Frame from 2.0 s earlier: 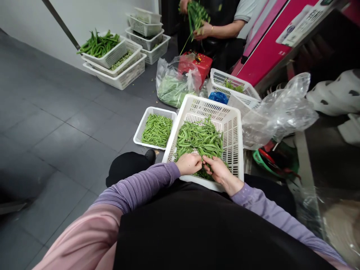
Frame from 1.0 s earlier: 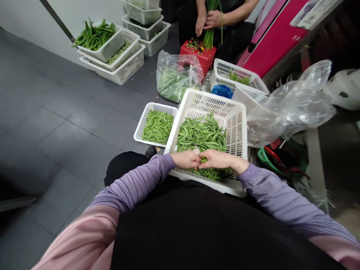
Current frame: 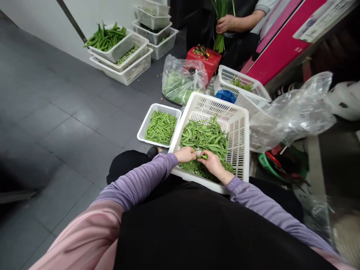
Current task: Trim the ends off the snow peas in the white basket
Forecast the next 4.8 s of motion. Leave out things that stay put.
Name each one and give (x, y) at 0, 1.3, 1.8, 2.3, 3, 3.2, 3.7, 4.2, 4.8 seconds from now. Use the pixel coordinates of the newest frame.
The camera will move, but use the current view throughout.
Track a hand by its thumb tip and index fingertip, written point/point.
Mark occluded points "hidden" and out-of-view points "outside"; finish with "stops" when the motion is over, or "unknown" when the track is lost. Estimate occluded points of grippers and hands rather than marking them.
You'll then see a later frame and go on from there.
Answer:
handful of green snow peas: (203, 157) (209, 173) (216, 145) (214, 150) (212, 158) (225, 151) (208, 160) (218, 147) (205, 154)
left hand: (196, 155)/(194, 159) (204, 171)/(197, 173) (203, 159)/(197, 165) (204, 176)/(199, 175) (202, 157)/(202, 161) (193, 166)/(191, 168) (200, 161)/(194, 164) (194, 166)/(193, 169) (194, 154)/(192, 158)
right hand: (199, 158)/(200, 156) (209, 174)/(208, 172) (217, 137)/(217, 143) (191, 151)/(194, 152) (206, 157)/(207, 156) (216, 150)/(219, 149) (209, 158)/(206, 156) (214, 140)/(213, 142) (201, 157)/(202, 155)

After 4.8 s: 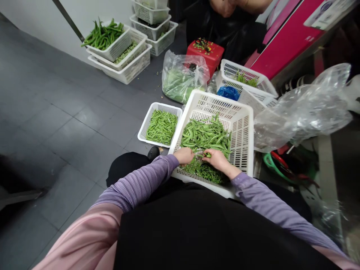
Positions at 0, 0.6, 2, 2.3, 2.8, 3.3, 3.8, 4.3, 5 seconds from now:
handful of green snow peas: (206, 155) (215, 157) hidden (207, 154) (216, 166) (224, 178) (218, 157) (212, 162) (203, 152)
left hand: (195, 156)/(192, 160) (195, 167)/(194, 169) (189, 158)/(188, 159) (193, 158)/(193, 159) (205, 168)/(202, 169) (193, 156)/(194, 155) (200, 173)/(195, 172) (199, 165)/(196, 168) (195, 166)/(195, 168)
right hand: (202, 158)/(203, 156) (206, 159)/(209, 158) (193, 161)/(192, 161) (200, 155)/(200, 155) (208, 159)/(209, 160) (215, 172)/(208, 169) (212, 161)/(210, 157) (209, 152)/(210, 155) (204, 153)/(202, 150)

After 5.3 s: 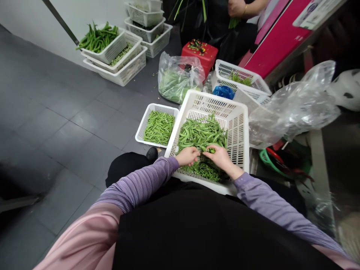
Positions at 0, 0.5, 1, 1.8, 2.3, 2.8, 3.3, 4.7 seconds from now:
handful of green snow peas: (210, 151) (211, 165) (213, 173) (206, 164) (196, 133) hidden hidden hidden
left hand: (198, 153)/(200, 157) (201, 164)/(199, 165) (195, 158)/(192, 160) (203, 163)/(201, 169) (192, 171)/(193, 172) (190, 172)/(188, 174) (191, 171)/(186, 170) (197, 159)/(195, 163)
right hand: (204, 153)/(206, 150) (203, 153)/(206, 157) (203, 166)/(206, 166) (201, 172)/(200, 169) (194, 125)/(193, 126) (172, 113)/(172, 112) (198, 158)/(196, 157) (205, 155)/(204, 147)

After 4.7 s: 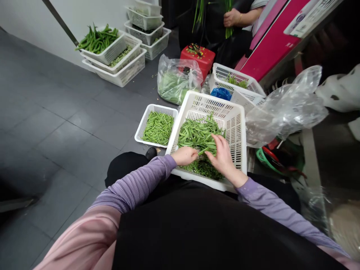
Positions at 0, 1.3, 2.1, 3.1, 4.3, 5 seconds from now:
handful of green snow peas: (206, 151) (205, 157) (202, 160) (207, 146) (206, 156) (208, 151)
left hand: (198, 156)/(195, 161) (196, 166)/(190, 166) (197, 168)/(194, 168) (197, 146)/(197, 151) (199, 156)/(199, 160) (200, 158)/(197, 163)
right hand: (205, 152)/(204, 145) (202, 156)/(201, 156) (199, 165)/(201, 164) (210, 135)/(204, 136) (204, 158)/(205, 158) (205, 151)/(204, 147)

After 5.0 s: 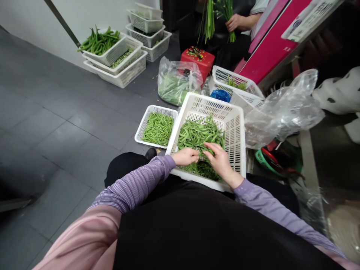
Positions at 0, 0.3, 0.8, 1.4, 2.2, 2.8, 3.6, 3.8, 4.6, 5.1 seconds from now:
handful of green snow peas: (207, 151) (204, 150) (208, 154) (212, 158) (207, 161) (216, 155) (216, 152) (199, 144) (208, 153) (210, 157)
left hand: (199, 158)/(197, 163) (198, 151)/(195, 156) (183, 166)/(184, 167) (199, 161)/(197, 163) (202, 164)/(201, 167) (196, 167)/(199, 165) (196, 165)/(194, 168) (190, 168)/(196, 168) (199, 151)/(200, 156) (201, 159)/(202, 159)
right hand: (204, 151)/(203, 148) (199, 152)/(199, 153) (196, 158)/(194, 159) (211, 158)/(211, 159) (207, 161)/(204, 159) (212, 152)/(213, 152) (212, 144)/(212, 150) (196, 145)/(194, 145) (203, 156)/(204, 155) (206, 150)/(205, 150)

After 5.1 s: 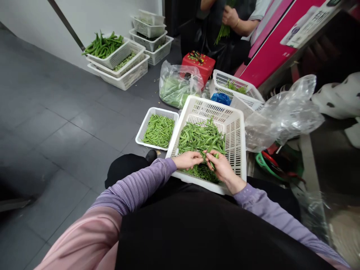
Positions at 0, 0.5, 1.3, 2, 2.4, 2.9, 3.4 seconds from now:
handful of green snow peas: (210, 160) (206, 164) (204, 160) (203, 157) (219, 158) (209, 157) (206, 158)
left hand: (201, 161)/(202, 162) (201, 168)/(196, 173) (192, 172)/(190, 174) (198, 157)/(197, 161) (189, 167)/(186, 168) (196, 168)/(193, 172) (194, 159)/(192, 163)
right hand: (207, 153)/(205, 153) (201, 169)/(202, 169) (184, 155)/(189, 155) (200, 158)/(201, 159) (212, 157)/(215, 159) (205, 163)/(205, 160) (206, 148)/(206, 152)

